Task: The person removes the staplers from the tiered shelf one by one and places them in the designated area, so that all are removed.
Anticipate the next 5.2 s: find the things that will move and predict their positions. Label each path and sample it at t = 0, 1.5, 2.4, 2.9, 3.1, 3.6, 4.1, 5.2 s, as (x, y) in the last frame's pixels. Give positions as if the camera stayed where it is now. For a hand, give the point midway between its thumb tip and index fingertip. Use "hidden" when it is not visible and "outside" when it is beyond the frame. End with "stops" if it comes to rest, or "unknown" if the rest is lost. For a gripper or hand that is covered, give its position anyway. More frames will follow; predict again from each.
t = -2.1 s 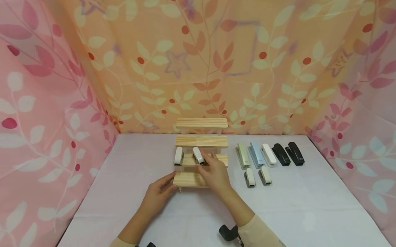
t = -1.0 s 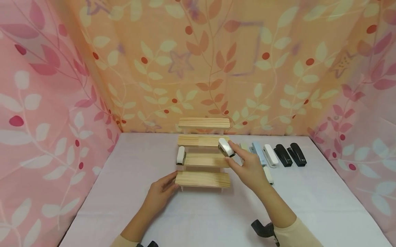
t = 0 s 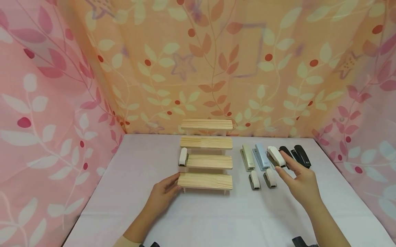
small white stapler: (276, 157) (287, 173) (285, 175) stops
right hand: (278, 161) (289, 174) (286, 177) (285, 179) (284, 179) (287, 177) (278, 157) (212, 145)

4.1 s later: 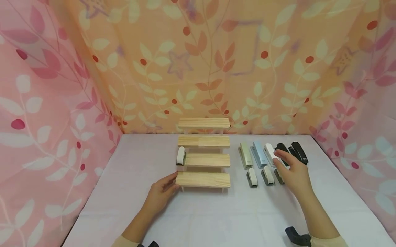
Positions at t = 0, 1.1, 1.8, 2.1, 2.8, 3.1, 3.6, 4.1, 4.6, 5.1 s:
small white stapler: (181, 156) (181, 156) (181, 156) (181, 156) (181, 156) (181, 155) (182, 155) (184, 155) (193, 152) (209, 150)
right hand: (275, 154) (209, 143) (186, 152) (183, 156) (180, 158) (178, 158) (180, 157) (183, 157) (191, 155) (210, 153)

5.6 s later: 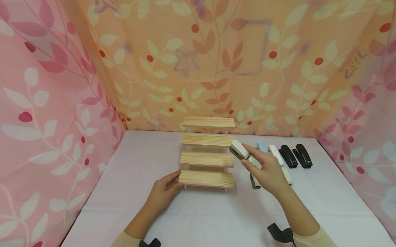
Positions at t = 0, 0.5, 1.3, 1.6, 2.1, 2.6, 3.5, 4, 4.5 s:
small white stapler: (239, 150) (266, 152) (302, 159) (304, 163) (303, 169) (303, 173) (301, 174) stops
right hand: (242, 154) (270, 157) (307, 162) (309, 165) (307, 172) (306, 175) (303, 177) stops

